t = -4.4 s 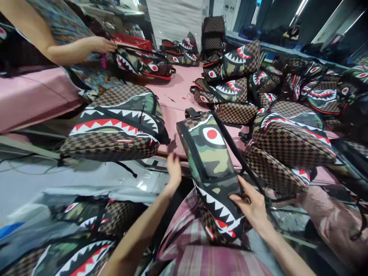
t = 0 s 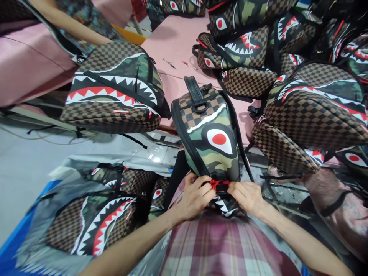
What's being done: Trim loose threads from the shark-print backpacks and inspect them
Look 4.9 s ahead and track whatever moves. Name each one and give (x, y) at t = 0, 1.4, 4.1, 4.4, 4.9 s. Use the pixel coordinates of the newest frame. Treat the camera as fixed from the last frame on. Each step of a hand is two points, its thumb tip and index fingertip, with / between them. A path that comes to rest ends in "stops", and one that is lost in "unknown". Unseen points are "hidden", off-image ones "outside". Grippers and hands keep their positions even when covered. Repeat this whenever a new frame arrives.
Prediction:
camo and checkered shark-print backpack: (210, 150) (208, 156) (176, 127) (181, 126) (170, 117)
slim silver pen-like tool: hidden hidden (204, 113) (222, 114) (209, 128)
left hand: (213, 191)/(212, 195) (198, 98)/(190, 90) (161, 67)/(164, 75) (182, 115)/(173, 96) (163, 112)/(163, 103)
right hand: (232, 191)/(228, 192) (229, 169)/(220, 157) (190, 120)/(186, 118) (202, 115)/(202, 115) (196, 125)/(195, 125)

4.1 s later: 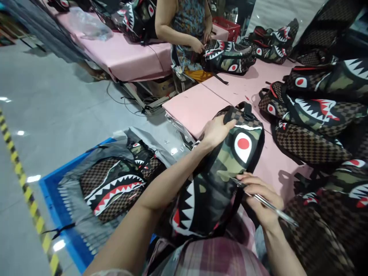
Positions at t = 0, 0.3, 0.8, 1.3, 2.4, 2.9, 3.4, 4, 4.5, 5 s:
camo and checkered shark-print backpack: (220, 175) (225, 177) (221, 167) (219, 165) stops
slim silver pen-like tool: (265, 202) (282, 209) (260, 215) (255, 212) (256, 212) (255, 211) (255, 211) (255, 212) (255, 210) (260, 213)
left hand: (237, 122)/(233, 124) (231, 169)/(231, 145) (218, 160)/(220, 148) stops
right hand: (244, 194)/(242, 190) (255, 190)/(255, 189) (243, 194)/(244, 197) (241, 193)/(240, 197) (238, 191)/(239, 197) (238, 189)/(239, 196) (238, 188)/(240, 196) (238, 188)/(239, 195) (238, 189)/(239, 196) (243, 191)/(243, 198)

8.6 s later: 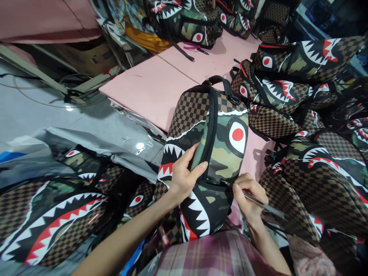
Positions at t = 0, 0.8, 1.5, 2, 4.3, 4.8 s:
camo and checkered shark-print backpack: (207, 163) (207, 163) (207, 163) (207, 164) (163, 158) (171, 144)
small black thread snips: hidden hidden hidden hidden (229, 122) (238, 136)
slim silver pen-like tool: (259, 203) (257, 204) (257, 203) (265, 204) (223, 129) hidden
left hand: (206, 161)/(201, 144) (206, 162)/(201, 144) (206, 162)/(201, 144) (207, 161)/(203, 144) (137, 141)/(139, 139) (150, 126)/(149, 130)
right hand: (234, 185)/(237, 193) (232, 185)/(235, 194) (232, 185)/(235, 194) (245, 190)/(245, 196) (223, 129)/(225, 136) (220, 109)/(223, 107)

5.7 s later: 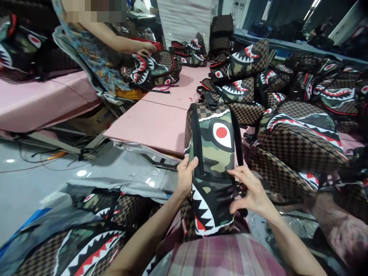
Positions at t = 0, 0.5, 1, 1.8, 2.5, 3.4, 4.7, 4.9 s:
camo and checkered shark-print backpack: (213, 169) (218, 175) (210, 168) (208, 170) (213, 170) (217, 170) (180, 163) (185, 168)
small black thread snips: (226, 153) (237, 205) (218, 229) (221, 216) (238, 199) (251, 199) (217, 160) (223, 164)
left hand: (199, 158)/(201, 153) (218, 171)/(215, 143) (204, 171)/(216, 153) (210, 162)/(219, 141) (199, 154)/(207, 149) (209, 164)/(213, 159) (164, 150)/(162, 145) (172, 153)/(173, 149)
right hand: (228, 209)/(228, 173) (228, 198)/(223, 198) (214, 210)/(207, 208) (214, 199)/(210, 202) (226, 195)/(225, 196) (234, 194)/(235, 193) (203, 165)/(203, 168) (210, 164)/(212, 169)

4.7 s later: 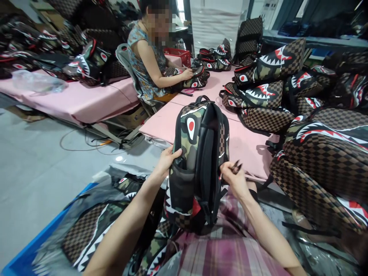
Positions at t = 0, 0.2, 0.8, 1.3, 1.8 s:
camo and checkered shark-print backpack: (198, 165) (203, 171) (214, 172) (210, 171) (207, 172)
small black thread snips: (236, 167) (242, 173) hidden hidden hidden
left hand: (186, 151)/(184, 146) (193, 154)/(193, 151) (206, 175)/(207, 170) (192, 168)/(192, 171) (190, 169)/(189, 178)
right hand: (221, 170)/(221, 173) (228, 171)/(229, 176) (215, 170)/(213, 169) (205, 173)/(204, 170) (206, 170)/(205, 171)

